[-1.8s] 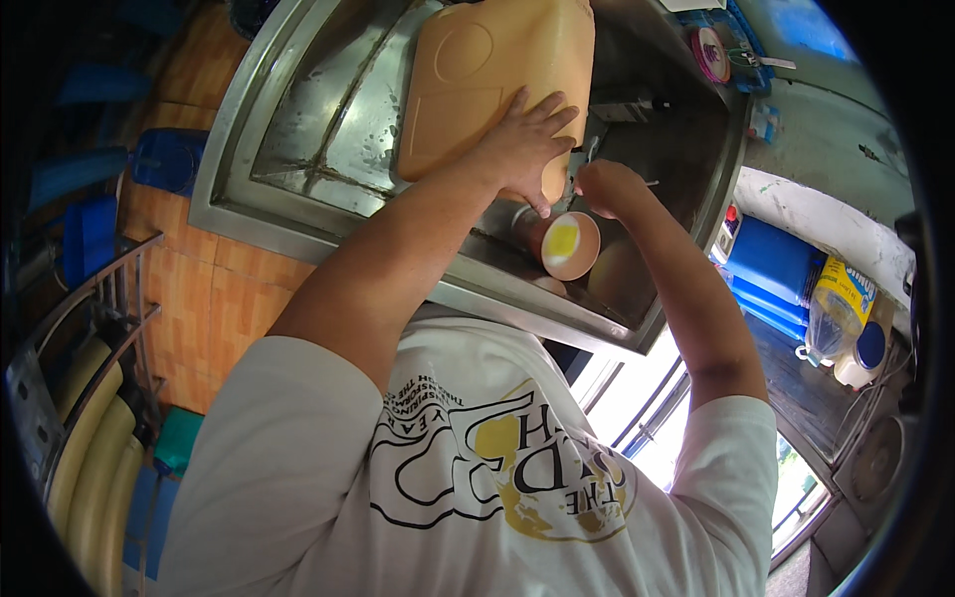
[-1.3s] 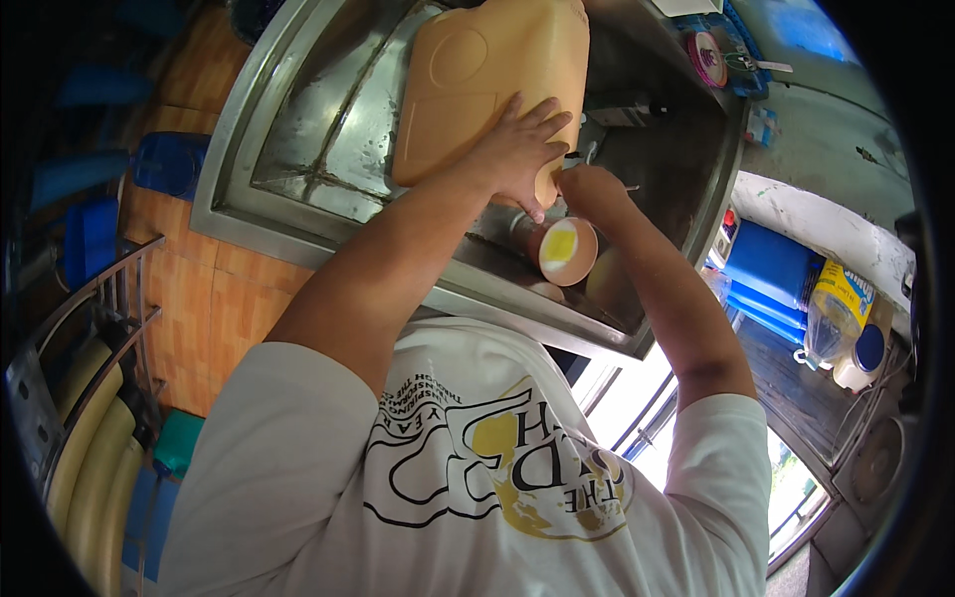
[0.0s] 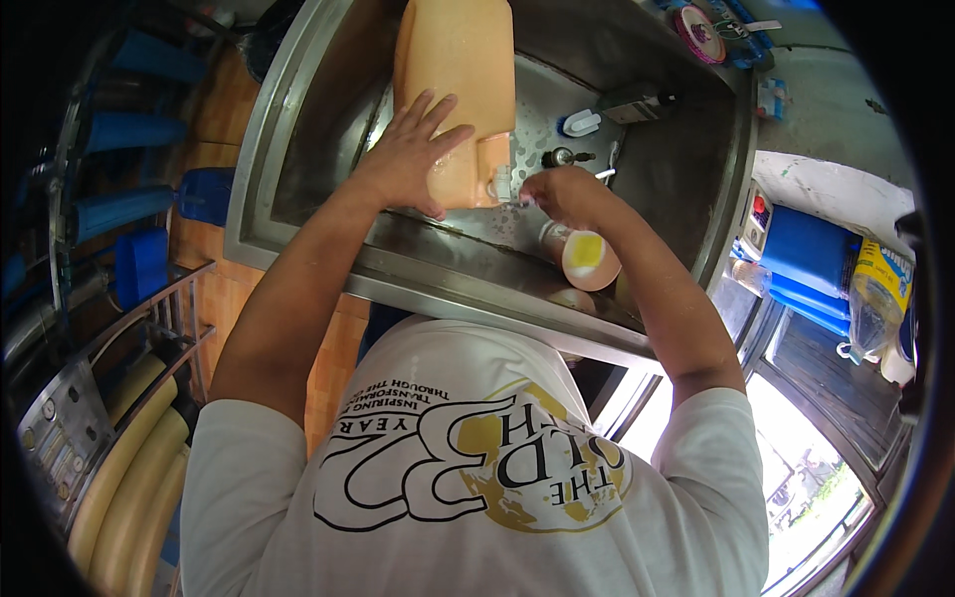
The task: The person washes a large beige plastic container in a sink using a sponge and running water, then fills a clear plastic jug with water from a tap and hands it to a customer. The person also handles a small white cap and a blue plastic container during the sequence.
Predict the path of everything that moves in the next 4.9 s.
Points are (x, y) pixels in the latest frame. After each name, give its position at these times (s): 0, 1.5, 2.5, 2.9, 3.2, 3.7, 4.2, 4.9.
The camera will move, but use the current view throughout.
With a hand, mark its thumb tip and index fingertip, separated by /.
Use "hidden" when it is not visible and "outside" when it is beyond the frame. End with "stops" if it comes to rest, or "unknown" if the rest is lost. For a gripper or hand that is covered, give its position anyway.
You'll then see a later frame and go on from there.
large beige plastic container: (457, 97) (445, 92) (445, 92) (445, 92) (445, 92) (445, 92) (445, 92) (440, 125)
yellow sponge: (588, 252) (588, 252) (588, 252) (588, 252) (588, 252) (588, 252) (579, 252) (571, 188)
thin metal utensil: (585, 178) (555, 178) (554, 158) (655, 197) hidden hidden hidden hidden
left hand: (433, 207)/(468, 127) outside (570, 61)/(563, 83) outside outside outside outside (442, 11)/(411, 2)
right hand: (538, 195)/(525, 192) (556, 150)/(552, 140) (559, 134)/(552, 129) (688, 191)/(692, 189) (716, 234)/(716, 232) (664, 227)/(666, 224) (567, 270)/(575, 262) (538, 262)/(542, 258)

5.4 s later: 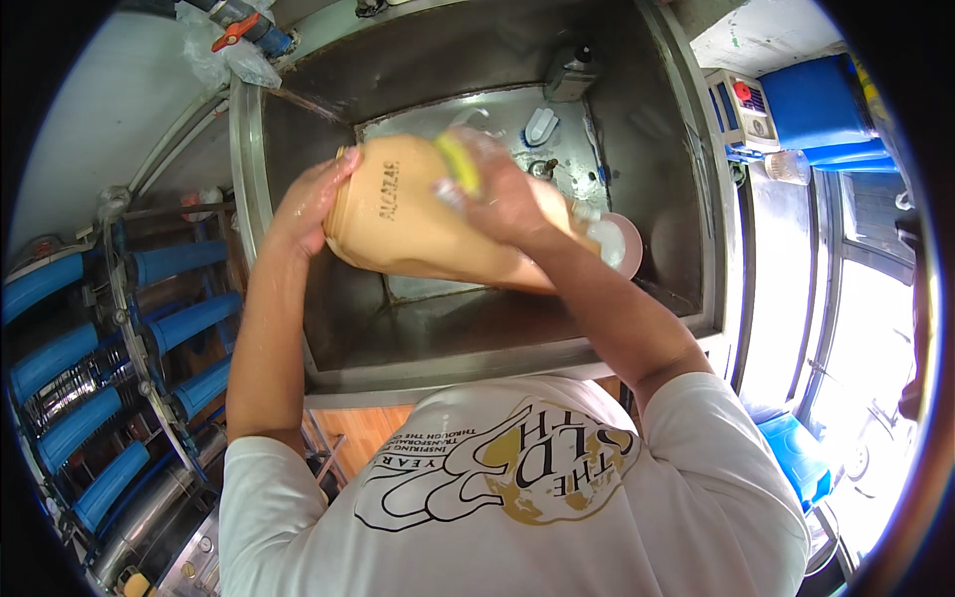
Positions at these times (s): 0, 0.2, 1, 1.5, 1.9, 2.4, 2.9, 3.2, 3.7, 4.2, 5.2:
large beige plastic container: (445, 216) (459, 237) (445, 266) (452, 245) (445, 238) (449, 265) (453, 252) (459, 257) (422, 205) (382, 170) (379, 172)
yellow sponge: (458, 161) (527, 185) (359, 165) (422, 209) (584, 228) (366, 166) (535, 195) (590, 255) (413, 239) (468, 135) (437, 196)
left hand: (356, 148)/(375, 160) (332, 196)/(356, 196) (294, 182)/(388, 176) (336, 182)/(360, 186) (341, 167)/(364, 173) (341, 179)/(393, 177) (364, 245)/(361, 230) (357, 247)/(355, 232) (396, 291)/(390, 273) (348, 220)/(348, 221) (351, 222)/(346, 223)
right hand: (452, 181)/(465, 126) (517, 184)/(523, 161) (357, 157)/(371, 152) (430, 189)/(435, 166) (594, 208)/(588, 217) (391, 162)/(392, 135) (532, 193)/(548, 178) (598, 257)/(588, 236) (428, 253)/(430, 234) (470, 146)/(479, 132) (456, 211)/(446, 195)

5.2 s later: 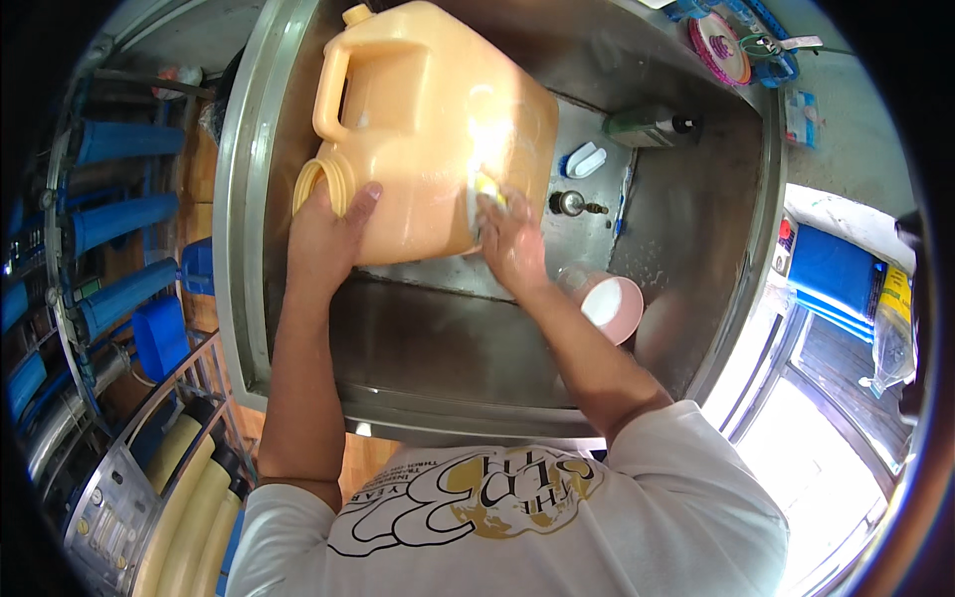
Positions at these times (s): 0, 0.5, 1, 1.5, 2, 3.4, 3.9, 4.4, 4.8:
yellow sponge: (486, 197) (546, 140) (452, 180) (476, 188) (485, 201) (515, 157) (481, 174) (482, 176) (353, 115)
left hand: (376, 186)/(361, 179) (381, 185)/(364, 180) (372, 190)/(359, 189) (375, 185)/(360, 176) (372, 182)/(361, 173) (376, 180)/(358, 171) (380, 182)/(359, 172) (377, 182)/(362, 167) (340, 168)/(363, 174)
right hand: (486, 215)/(483, 192) (519, 153)/(544, 138) (443, 201)/(454, 155) (478, 195)/(481, 172) (481, 202)/(485, 172) (528, 135)/(530, 132) (485, 198)/(490, 190) (489, 167)/(493, 156) (374, 132)/(373, 113)

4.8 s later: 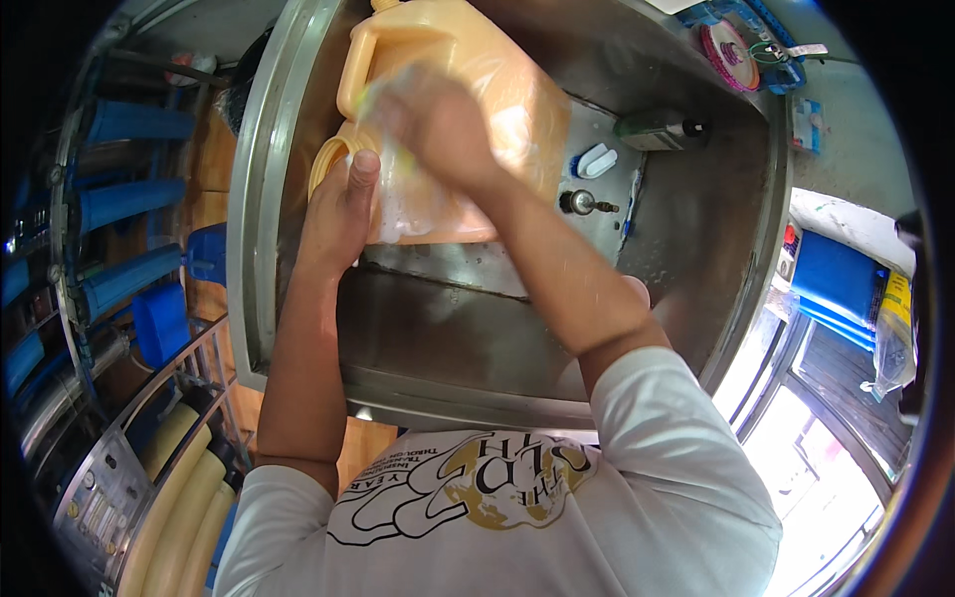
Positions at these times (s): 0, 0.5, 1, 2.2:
large beige plastic container: (451, 125) (446, 125) (427, 135) (495, 204)
yellow sponge: (373, 101) (562, 206) (401, 10) (592, 115)
left hand: (361, 148)/(379, 161) (404, 180)/(376, 168) (412, 198)/(384, 162) (569, 205)/(569, 161)
right hand: (392, 119)/(393, 101) (536, 216)/(550, 210) (393, 27)/(389, 4) (612, 151)/(612, 123)

